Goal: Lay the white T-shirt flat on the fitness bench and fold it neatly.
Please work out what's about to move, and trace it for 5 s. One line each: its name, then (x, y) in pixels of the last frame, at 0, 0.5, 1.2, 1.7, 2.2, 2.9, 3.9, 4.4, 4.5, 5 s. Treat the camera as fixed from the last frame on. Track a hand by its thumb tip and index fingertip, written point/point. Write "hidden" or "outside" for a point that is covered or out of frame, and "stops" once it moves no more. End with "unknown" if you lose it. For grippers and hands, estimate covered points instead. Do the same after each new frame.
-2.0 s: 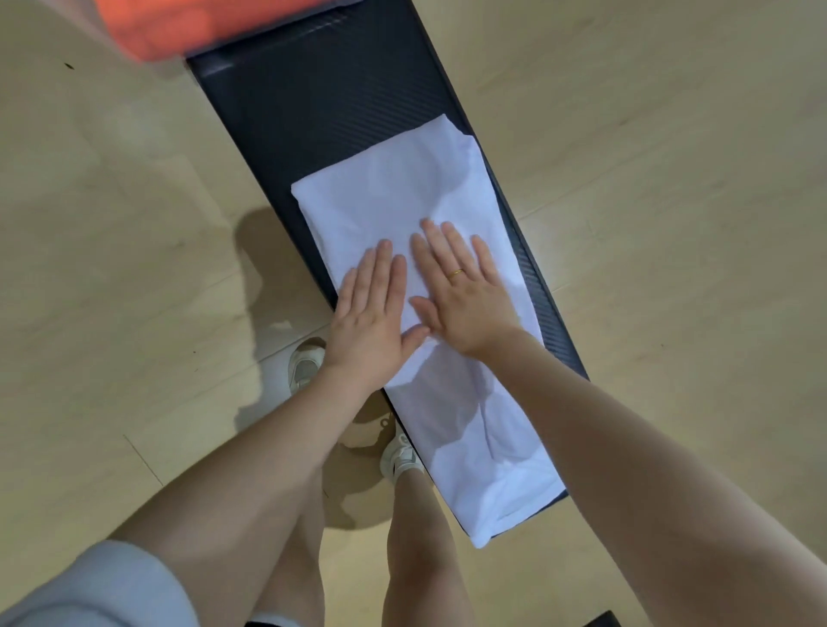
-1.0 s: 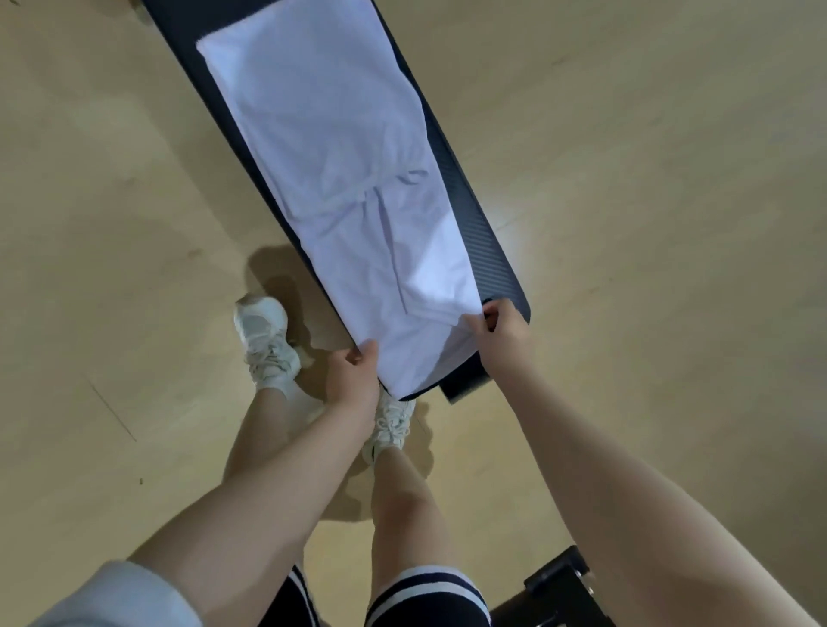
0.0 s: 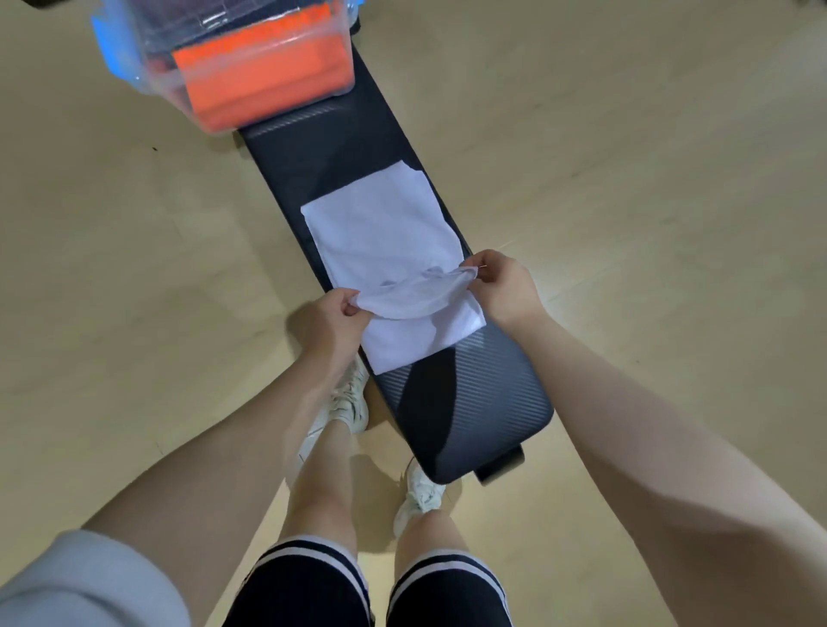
white T-shirt: (392, 269) (380, 238) (383, 245) (383, 243) (395, 287) (390, 263) (393, 266) (378, 258) (365, 228) outside
left hand: (365, 308)/(368, 306) (324, 213)/(328, 217) (356, 278)/(350, 226) (345, 286)/(339, 293) (359, 336)/(350, 344) (335, 242)/(329, 265) (356, 267)/(336, 262) (324, 244)/(328, 245) (301, 214)/(312, 216) outside
right hand: (476, 283)/(458, 273) (420, 178)/(422, 185) (376, 244)/(389, 220) (457, 281)/(474, 268) (458, 331)/(471, 332) (444, 236)/(446, 251) (440, 272)/(456, 259) (423, 259)/(422, 257) (417, 228)/(418, 225) outside

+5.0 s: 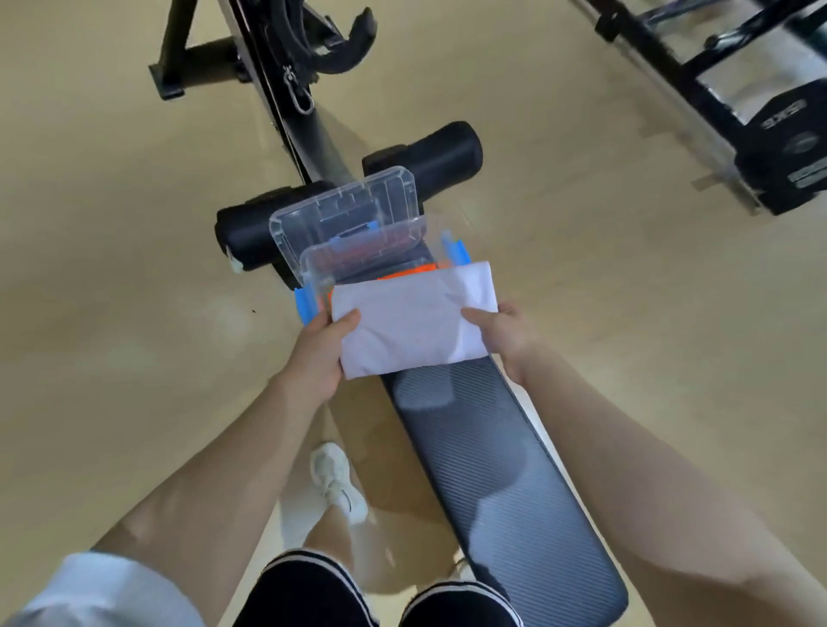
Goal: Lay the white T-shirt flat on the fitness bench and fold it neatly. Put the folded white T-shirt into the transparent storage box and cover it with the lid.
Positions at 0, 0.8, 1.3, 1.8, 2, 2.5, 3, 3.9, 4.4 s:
white T-shirt: (413, 319) (384, 288) stops
clear plastic lid with blue handle: (348, 226) (348, 226) (348, 226) (364, 228) (351, 217) (401, 260) (399, 295) (388, 287) (384, 287)
left hand: (358, 312)/(358, 300) (354, 292)/(343, 276) (340, 221)/(352, 220) (323, 188)/(329, 189) (329, 166)/(339, 170) (369, 199)/(384, 204) (367, 254)/(393, 241) (368, 232)/(397, 220) (367, 234)/(367, 235)
right hand: (462, 314)/(463, 311) (430, 277)/(431, 268) (407, 223)/(406, 228) (347, 189)/(343, 201) (349, 164)/(342, 168) (420, 222)/(429, 235) (424, 306)/(434, 324) (411, 300)/(423, 318) (405, 300)/(428, 306)

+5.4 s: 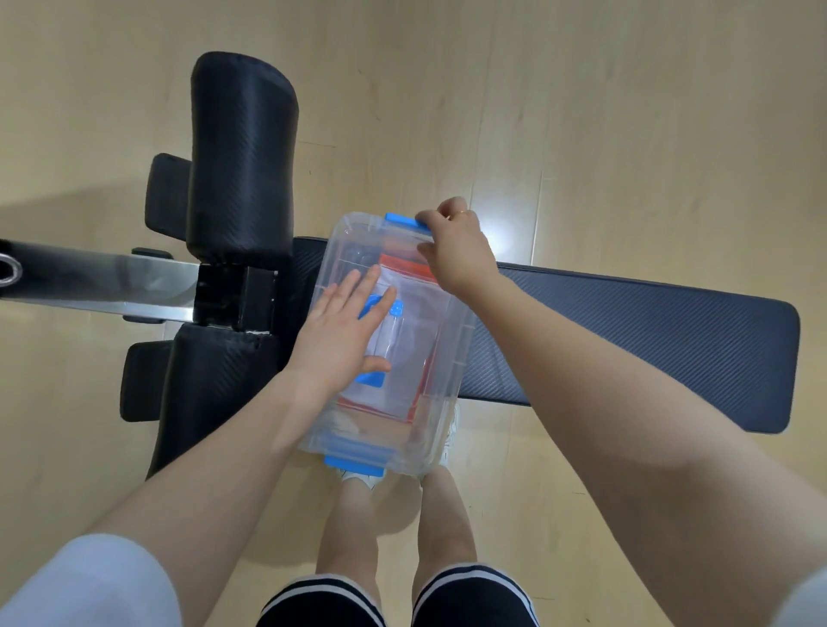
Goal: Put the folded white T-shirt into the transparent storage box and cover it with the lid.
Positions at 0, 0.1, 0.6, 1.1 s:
left hand: (394, 355)/(392, 277) (395, 355)/(393, 279) (326, 398)/(241, 379) (355, 439)/(353, 446)
right hand: (425, 240)/(423, 215) (429, 239)/(423, 222) (410, 396)/(383, 353) (420, 431)/(406, 384)

